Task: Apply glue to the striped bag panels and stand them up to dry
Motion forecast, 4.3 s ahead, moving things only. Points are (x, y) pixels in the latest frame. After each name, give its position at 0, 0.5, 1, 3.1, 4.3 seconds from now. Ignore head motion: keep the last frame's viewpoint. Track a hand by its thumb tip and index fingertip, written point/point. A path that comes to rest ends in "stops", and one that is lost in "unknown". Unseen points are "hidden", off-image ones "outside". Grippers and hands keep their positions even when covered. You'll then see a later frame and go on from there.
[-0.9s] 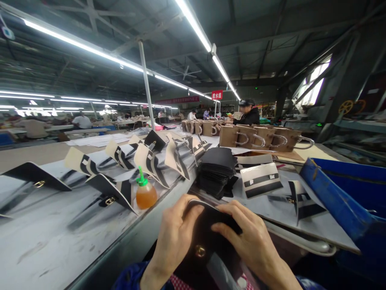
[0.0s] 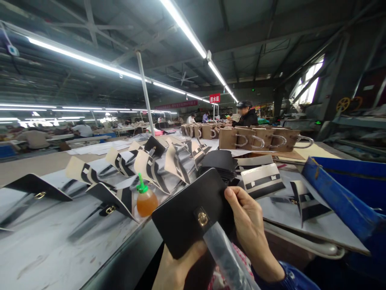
black bag panel with gold clasp: (193, 214) (186, 213) (187, 220) outside hidden
left hand: (196, 238)/(192, 223) (182, 253)/(179, 230) (184, 250)/(179, 238) (170, 223)/(173, 218) (205, 246)/(206, 226)
right hand: (227, 188)/(224, 198) (206, 217)/(217, 218) (225, 203)/(222, 216) (335, 151)/(316, 169) unknown

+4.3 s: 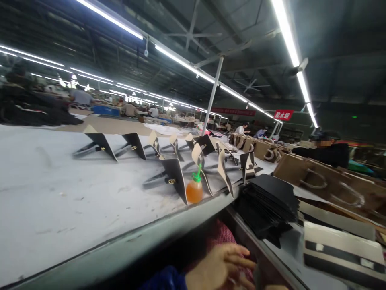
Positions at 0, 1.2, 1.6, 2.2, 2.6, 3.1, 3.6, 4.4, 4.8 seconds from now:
cream and black striped bag panel: (175, 177) (166, 167) (193, 205) (243, 275) (250, 263) (270, 270) (269, 269) (265, 269) (285, 275)
left hand: (241, 272)/(245, 251) (172, 171)/(163, 162) unknown

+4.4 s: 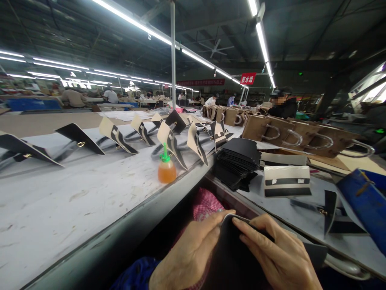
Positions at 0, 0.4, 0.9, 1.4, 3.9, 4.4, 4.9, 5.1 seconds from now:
cream and black striped bag panel: (232, 217) (248, 216) (248, 222) (251, 221) hidden (222, 207) (230, 203) (243, 200)
plain black lining panel: (235, 258) (241, 259) (241, 263) (243, 265) hidden (218, 236) (231, 234) (248, 230)
left hand: (218, 229)/(231, 214) (224, 222)/(231, 224) (218, 226)/(223, 229) (213, 230)/(217, 228) unknown
right hand: (249, 230)/(232, 219) (246, 230)/(239, 216) (248, 228)/(251, 230) (252, 225)/(255, 230) (289, 238)/(296, 219) (274, 233)/(264, 223) (293, 233)/(280, 231) (300, 235)/(295, 231)

